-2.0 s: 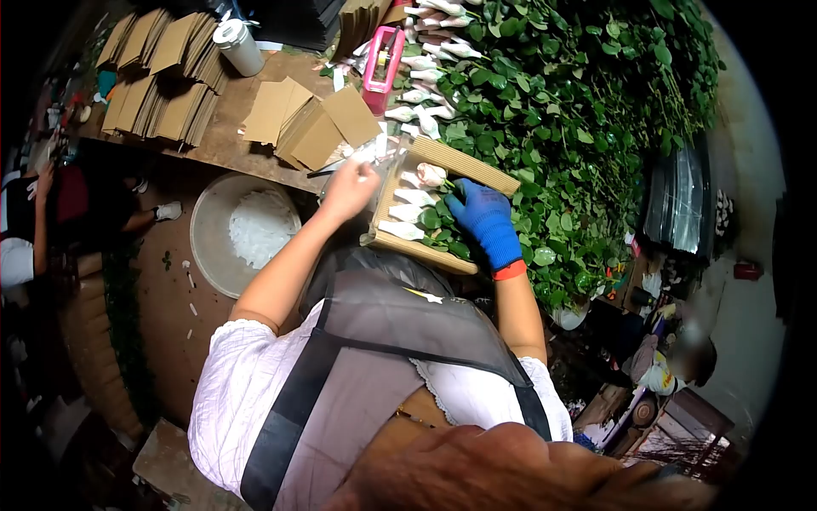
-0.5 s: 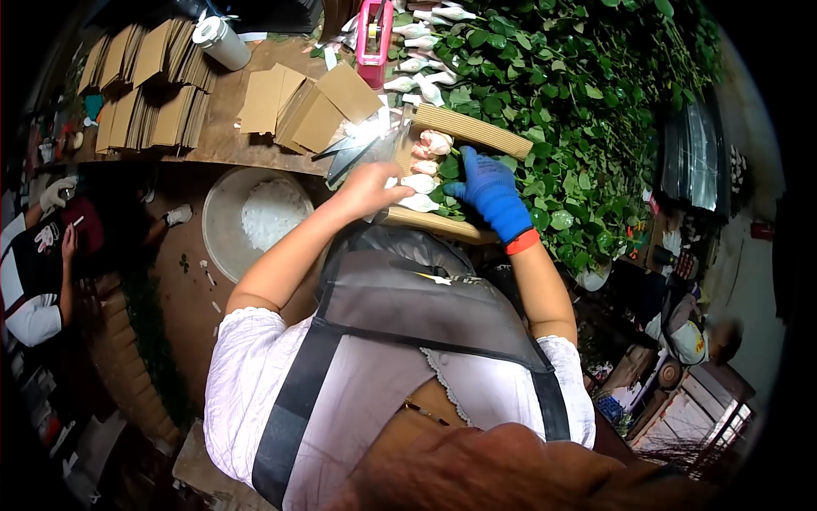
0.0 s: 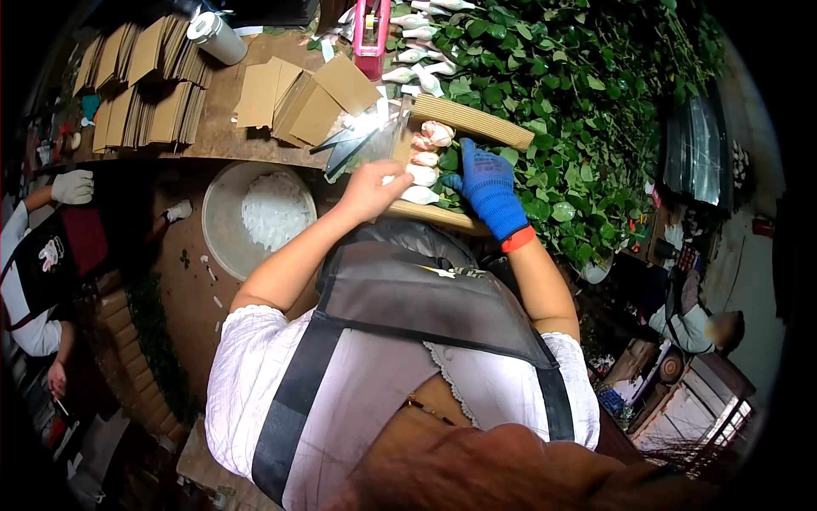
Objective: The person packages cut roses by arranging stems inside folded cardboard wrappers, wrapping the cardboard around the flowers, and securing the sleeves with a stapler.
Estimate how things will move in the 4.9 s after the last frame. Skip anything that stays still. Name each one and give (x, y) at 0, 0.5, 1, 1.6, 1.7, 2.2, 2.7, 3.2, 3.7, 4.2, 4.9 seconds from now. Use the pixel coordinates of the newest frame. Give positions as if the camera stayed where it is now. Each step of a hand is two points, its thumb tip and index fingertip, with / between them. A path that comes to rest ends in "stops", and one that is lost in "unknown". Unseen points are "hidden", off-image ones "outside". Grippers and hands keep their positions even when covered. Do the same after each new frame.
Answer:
white foam bud sleeve: (420, 195) (411, 194) (324, 212) hidden hidden hidden hidden hidden hidden hidden hidden
white foam bud sleeve: (420, 175) (361, 180) hidden hidden hidden hidden hidden hidden hidden hidden hidden
left hand: (410, 178)/(401, 184) (382, 185)/(362, 177) (314, 209)/(298, 207) (421, 202)/(410, 137) (421, 203)/(412, 138) (426, 187)/(415, 150) (427, 173)/(418, 157) (430, 169)/(417, 147) (428, 157)/(417, 143) (428, 156)/(418, 141) (342, 84)/(330, 83)
right hand: (446, 180)/(467, 145) (443, 201)/(451, 189) (446, 198)/(449, 198) (443, 186)/(450, 178) (441, 187)/(447, 178) (443, 171)/(453, 163) (440, 177)/(445, 163) (442, 159)/(443, 146) (460, 161)/(452, 138) (449, 159)/(445, 132) (471, 168)/(474, 143)

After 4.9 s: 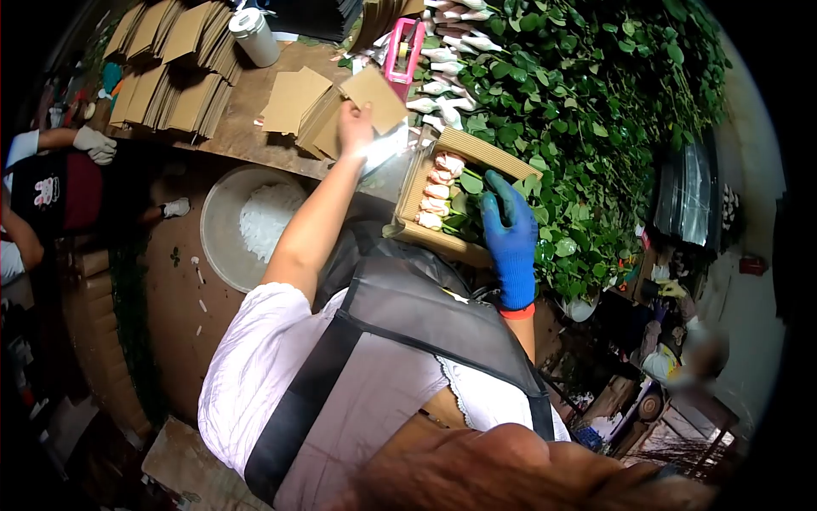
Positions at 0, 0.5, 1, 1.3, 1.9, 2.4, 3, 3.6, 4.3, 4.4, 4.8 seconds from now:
small cardboard divider sheet: (374, 98) (444, 195) (455, 196) (463, 200) (466, 189) (473, 176) hidden hidden hidden hidden hidden
black and metal stapler: (372, 166) (372, 166) (372, 166) (372, 166) (372, 166) (372, 166) (372, 166) (372, 166) (386, 157) (396, 167) (401, 180)
left hand: (370, 105)/(357, 103) (435, 196)/(437, 183) (444, 193)/(440, 165) (443, 225)/(465, 170) (453, 202)/(460, 171) (451, 181)/(453, 171) (443, 214)/(464, 192) (447, 206)/(452, 195) (374, 191)/(373, 162) (372, 195)/(384, 169) (378, 198)/(384, 177)
right hand: (489, 199)/(494, 177) (474, 204)/(467, 201) (471, 196)/(470, 198) (481, 202)/(480, 207) (483, 257)/(503, 228) (473, 192)/(483, 186) (500, 163)/(514, 135) (474, 202)/(465, 181) (474, 211)/(463, 184) stops

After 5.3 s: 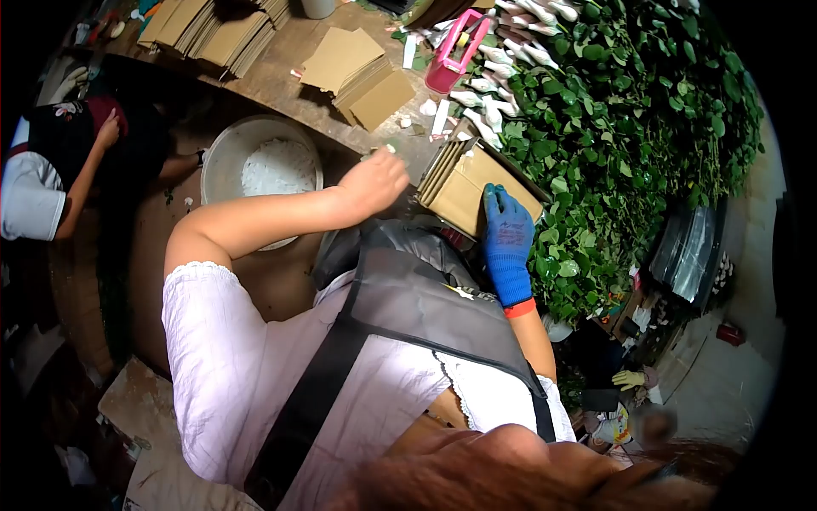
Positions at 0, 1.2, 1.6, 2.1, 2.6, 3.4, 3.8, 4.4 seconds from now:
corrugated cardboard wrapper: (479, 190) (485, 194) (511, 208) (489, 204) (485, 202) (482, 190) stops
black and metal stapler: hidden hidden (503, 214) (577, 248) (521, 253) (542, 233) (450, 226) (357, 127)
left hand: (391, 183)/(394, 175) (415, 118)/(429, 111) (485, 252)/(510, 192) (493, 231)/(528, 204) (491, 229)/(519, 209) (512, 272)/(535, 235) (403, 249)/(406, 218) (369, 146)/(376, 133)
right hand: (497, 216)/(491, 184) (492, 219)/(500, 190) (476, 234)/(524, 196) (551, 248)/(560, 233) (503, 268)/(523, 255) (527, 252)/(564, 228) (485, 264)/(494, 211) (380, 123)/(379, 87)

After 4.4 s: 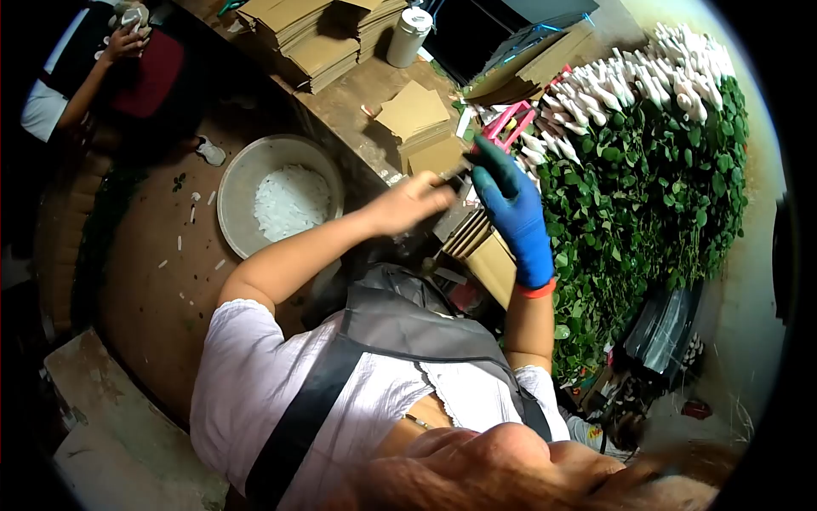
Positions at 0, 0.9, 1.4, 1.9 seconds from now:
black and metal stapler: (454, 176) (447, 334) (410, 298) hidden
left hand: (452, 194)/(449, 186) (459, 311)/(457, 337) (428, 270)/(427, 290) unknown
right hand: (474, 179)/(475, 151) (518, 299)/(491, 278) (443, 296)/(453, 293) (437, 286)/(449, 287)

